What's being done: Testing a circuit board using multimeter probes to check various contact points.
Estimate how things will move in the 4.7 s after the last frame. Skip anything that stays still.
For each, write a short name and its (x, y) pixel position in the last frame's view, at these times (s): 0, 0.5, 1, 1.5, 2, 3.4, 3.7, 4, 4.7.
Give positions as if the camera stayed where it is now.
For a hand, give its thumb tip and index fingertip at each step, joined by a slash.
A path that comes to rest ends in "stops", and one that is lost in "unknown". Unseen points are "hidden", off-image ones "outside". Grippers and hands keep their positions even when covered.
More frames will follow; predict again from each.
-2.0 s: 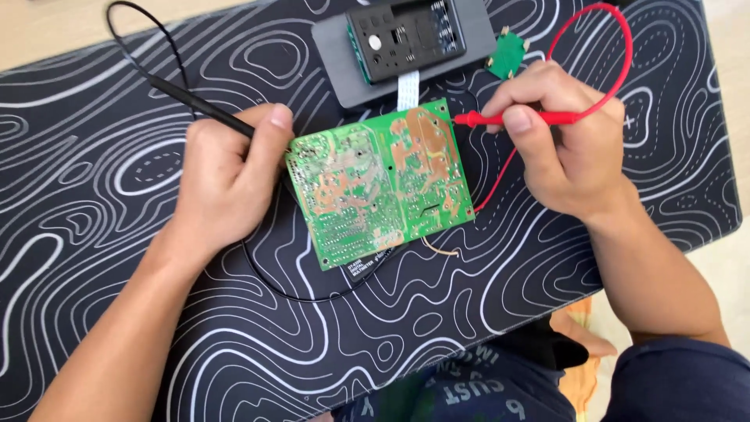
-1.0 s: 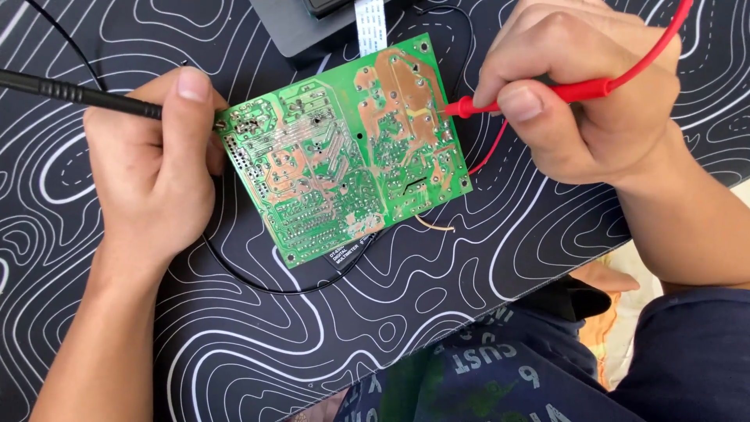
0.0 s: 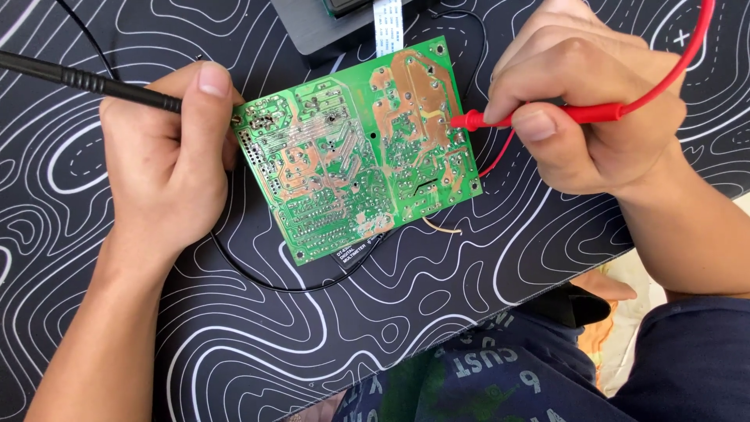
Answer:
red multimeter probe: (537, 116) (539, 113) (539, 55) (519, 112) (494, 176) (448, 203) (451, 201) (467, 184) (498, 130)
black multimeter probe: (117, 89) (120, 86) (117, 86) (122, 89) (132, 91) (137, 93) (135, 92) (138, 92) (141, 92)
left hand: (211, 68)/(220, 162) (213, 67)/(224, 159) (213, 65)/(220, 162) (215, 67)/(208, 159) (214, 66)/(205, 159) (218, 68)/(190, 157) (220, 70)/(183, 155) stops
right hand: (525, 105)/(496, 111) (518, 94)/(493, 108) (525, 20)/(478, 80) (483, 107)/(475, 102) (452, 152)/(463, 157) (433, 178)/(433, 186) (435, 169)/(431, 179) (433, 164)/(435, 166) (451, 128)/(443, 114)

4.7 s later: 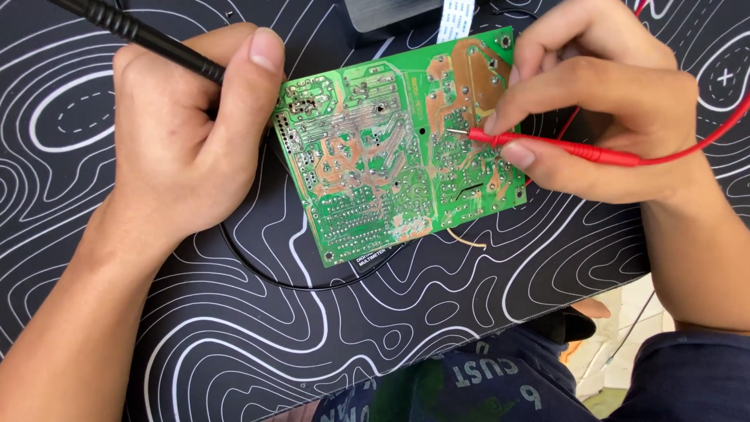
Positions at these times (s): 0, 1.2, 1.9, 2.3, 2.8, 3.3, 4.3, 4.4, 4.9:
red multimeter probe: (553, 147) (498, 203) (543, 155) (549, 133) (554, 134) (541, 137) (515, 201) (516, 200) (522, 193)
black multimeter probe: (168, 47) (190, 37) (215, 45) (218, 48) (221, 46) (220, 46) (218, 38) (215, 39) (230, 45)
left hand: (267, 35)/(205, 126) (278, 30)/(202, 120) (285, 30)/(220, 123) (285, 28)/(220, 120) (288, 30)/(222, 118) (282, 30)/(221, 123) (288, 37)/(216, 122) (288, 36)/(222, 122) (293, 34)/(227, 121)
right hand: (502, 137)/(494, 120) (486, 170)/(487, 163) (490, 148)/(486, 126) (492, 139)/(486, 107) (497, 133)/(492, 102) (489, 139)/(478, 108) (489, 170)/(490, 149) (488, 169)/(489, 149) (488, 163)/(484, 147)

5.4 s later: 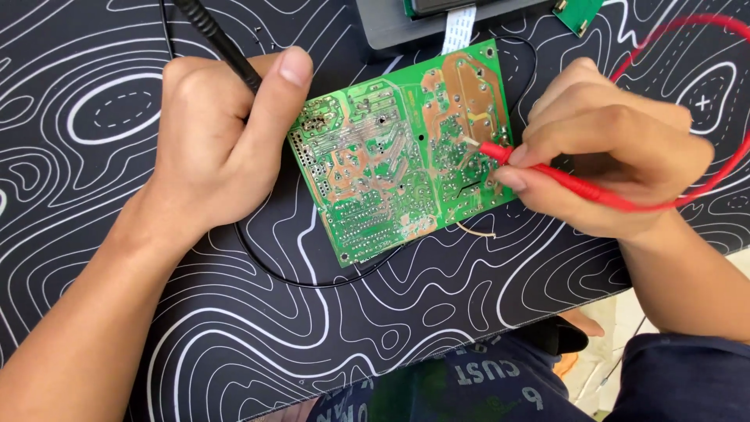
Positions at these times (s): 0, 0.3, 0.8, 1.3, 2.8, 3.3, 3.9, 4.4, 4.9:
red multimeter probe: (558, 176) (563, 135) (563, 129) (570, 114) (582, 35) (598, 32) (572, 55) (554, 87) (499, 156)
black multimeter probe: (232, 54) (234, 50) (227, 42) (219, 38) (216, 27) (206, 17) (211, 24) stops
left hand: (294, 58)/(227, 137) (278, 45)/(293, 131) (282, 34)/(287, 133) (278, 37)/(271, 143) (287, 43)/(264, 145) (285, 44)/(255, 144) (291, 52)/(239, 130) stops
right hand: (491, 168)/(523, 157) (507, 144)/(511, 124) (511, 137)/(519, 114) (521, 119)/(527, 98) (558, 52)/(554, 26) (590, 34)/(589, 14) (562, 66)/(567, 40) (544, 92)/(539, 75) (491, 171)/(469, 136)

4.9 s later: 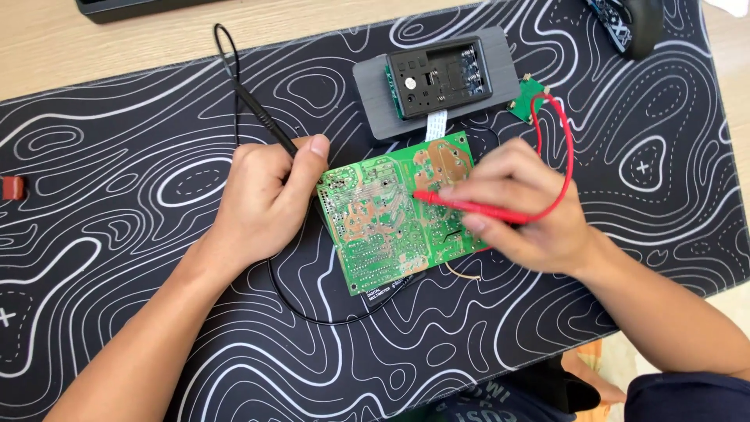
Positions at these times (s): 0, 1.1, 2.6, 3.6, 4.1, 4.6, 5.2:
red multimeter probe: (471, 207) (478, 216) (510, 215) (359, 268) (381, 271) (376, 267) (386, 274)
black patterned computer mouse: (627, 21) (627, 21) (627, 21) outside outside stops
left hand: (319, 142)/(283, 193) (325, 144)/(282, 195) (410, 224)/(363, 231) (382, 264)/(377, 251) (398, 266)/(395, 253) (395, 264)/(391, 249) (400, 268)/(398, 256)
right hand: (466, 219)/(448, 194) (473, 224)/(456, 206) (483, 215)/(495, 210) (609, 22)/outside (601, 14)/outside stops

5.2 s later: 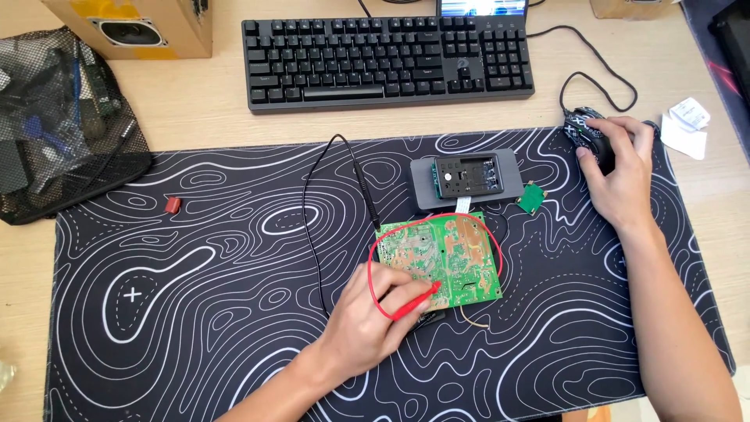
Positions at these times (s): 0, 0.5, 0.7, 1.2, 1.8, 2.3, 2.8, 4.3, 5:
left hand: (425, 301)/(426, 287) (418, 293)/(421, 280) (419, 293)/(419, 279) (419, 295)/(421, 281) (418, 295)/(420, 282) (416, 295)/(418, 283) (417, 296)/(417, 283) (414, 295)/(415, 282) (415, 292)/(420, 273)

